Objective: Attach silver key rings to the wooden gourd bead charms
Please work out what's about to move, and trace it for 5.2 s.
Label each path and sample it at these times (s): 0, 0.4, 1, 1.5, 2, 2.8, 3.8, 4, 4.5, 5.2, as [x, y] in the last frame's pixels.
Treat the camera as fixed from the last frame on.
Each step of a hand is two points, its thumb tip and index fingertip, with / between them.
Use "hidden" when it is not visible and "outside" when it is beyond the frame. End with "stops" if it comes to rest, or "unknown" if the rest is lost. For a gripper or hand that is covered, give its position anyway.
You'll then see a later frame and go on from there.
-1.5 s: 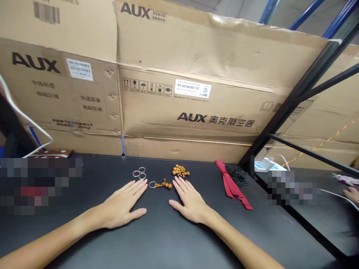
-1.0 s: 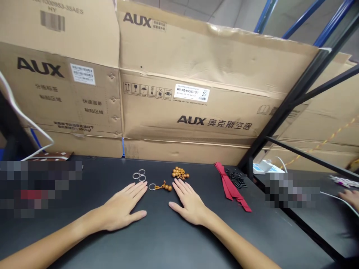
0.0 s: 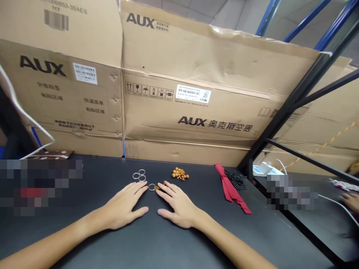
wooden gourd charm with key ring: [157, 188] [155, 174] [161, 173] stops
wooden gourd bead charm: [185, 176] [185, 176] [185, 176] [184, 183] [169, 194] [165, 198] [163, 200] stops
silver key ring: [142, 178] [142, 178] [142, 178] [142, 178] [143, 178] [150, 197] [152, 200] [153, 200] stops
right hand: [159, 215]/[156, 192] [155, 192]/[154, 176] [177, 187]/[181, 175] [183, 186]/[183, 189] [172, 200]/[168, 196] [168, 197]/[166, 200] [166, 199]/[165, 203] [167, 198]/[165, 203] [165, 199]/[163, 203] [164, 199]/[161, 202]

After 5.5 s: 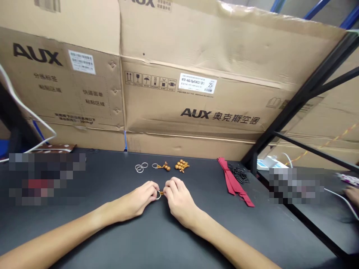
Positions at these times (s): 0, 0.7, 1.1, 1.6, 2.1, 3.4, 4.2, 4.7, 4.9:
right hand: [166, 192]/[162, 195] [167, 192]/[165, 198] [166, 195]/[165, 200] [164, 197]/[163, 202] [161, 198]/[161, 197] [163, 196]/[163, 198] [163, 195]/[162, 197] [162, 199]/[160, 200] [163, 195]/[163, 198]

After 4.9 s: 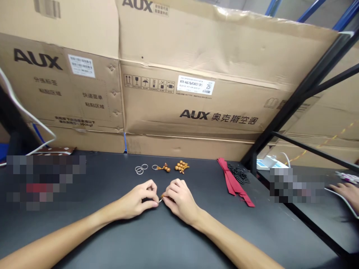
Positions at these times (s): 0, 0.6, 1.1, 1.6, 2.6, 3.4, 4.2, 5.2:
wooden gourd bead charm: [163, 197] [168, 184] [167, 174] stops
silver key ring: [159, 200] [157, 184] [155, 177] stops
wooden gourd bead charm: [179, 168] [179, 168] [179, 168] [179, 168] [179, 168] [178, 177] [164, 186] [164, 190]
silver key ring: [140, 171] [140, 171] [140, 171] [140, 171] [145, 177] [152, 189] [153, 194] [155, 194]
left hand: [157, 202]/[157, 207] [153, 192]/[158, 185] [152, 196]/[156, 186] [150, 200]/[154, 181] [150, 196]/[151, 184] [151, 200]/[156, 198] stops
right hand: [163, 197]/[163, 199] [172, 184]/[169, 181] [166, 202]/[164, 188] unknown

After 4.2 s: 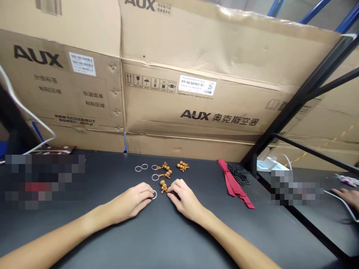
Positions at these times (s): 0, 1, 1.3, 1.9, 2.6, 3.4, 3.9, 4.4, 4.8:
wooden gourd bead charm: [164, 186] [164, 190] [165, 192] [165, 191] [162, 193] [166, 200] stops
right hand: [170, 194]/[167, 195] [172, 201]/[168, 203] [170, 202]/[163, 202] [165, 200]/[163, 202] [164, 200]/[162, 202] [164, 192]/[167, 201] [163, 195]/[165, 203] [163, 198]/[164, 200] [163, 202]/[164, 202]

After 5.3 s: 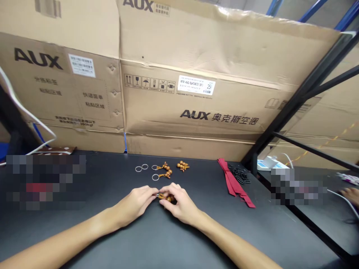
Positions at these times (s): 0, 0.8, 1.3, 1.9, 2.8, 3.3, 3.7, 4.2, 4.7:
silver key ring: [157, 195] [157, 200] [154, 196] [156, 197] [157, 204] [157, 202] [160, 198] [157, 199] [155, 199]
left hand: [155, 197]/[160, 195] [158, 195]/[157, 204] [154, 192]/[156, 193] [156, 193]/[155, 199] [157, 198]/[157, 200] [156, 196]/[156, 197] [158, 196]/[157, 198] [156, 195]/[157, 200] [157, 204]/[157, 203]
right hand: [162, 201]/[160, 193] [160, 198]/[159, 202] [161, 196]/[160, 200] [161, 197]/[162, 201] [163, 196]/[165, 198] [161, 201]/[162, 205] [160, 203]/[162, 205] [163, 202]/[161, 200] [165, 198]/[166, 201]

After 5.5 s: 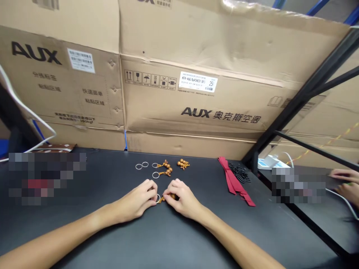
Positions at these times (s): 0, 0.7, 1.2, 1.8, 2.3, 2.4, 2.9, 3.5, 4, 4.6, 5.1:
wooden gourd bead charm: [168, 197] [168, 199] [169, 195] [167, 187] [166, 179] stops
silver key ring: [157, 199] [155, 197] [156, 196] [155, 188] [153, 178] stops
silver key ring: [139, 166] [139, 166] [139, 166] [139, 166] [139, 166] [139, 166] [139, 166] [139, 166] [146, 180] [145, 180] [146, 185]
wooden gourd bead charm: [181, 164] [181, 164] [181, 164] [181, 164] [181, 164] [181, 164] [181, 164] [181, 164] [181, 164] [178, 165] [173, 186]
left hand: [154, 199]/[156, 204] [155, 198]/[154, 204] [155, 202]/[156, 201] [155, 189]/[153, 192] [147, 193]/[146, 180] [148, 195]/[148, 180] unknown
right hand: [165, 195]/[163, 198] [165, 198]/[163, 201] [168, 193]/[168, 197] [167, 187]/[167, 186] [173, 191]/[175, 177] [172, 193]/[174, 177] [172, 193]/[173, 175] [173, 190]/[173, 174] [177, 179]/[179, 168] [173, 180]/[176, 167] [177, 185]/[173, 181]

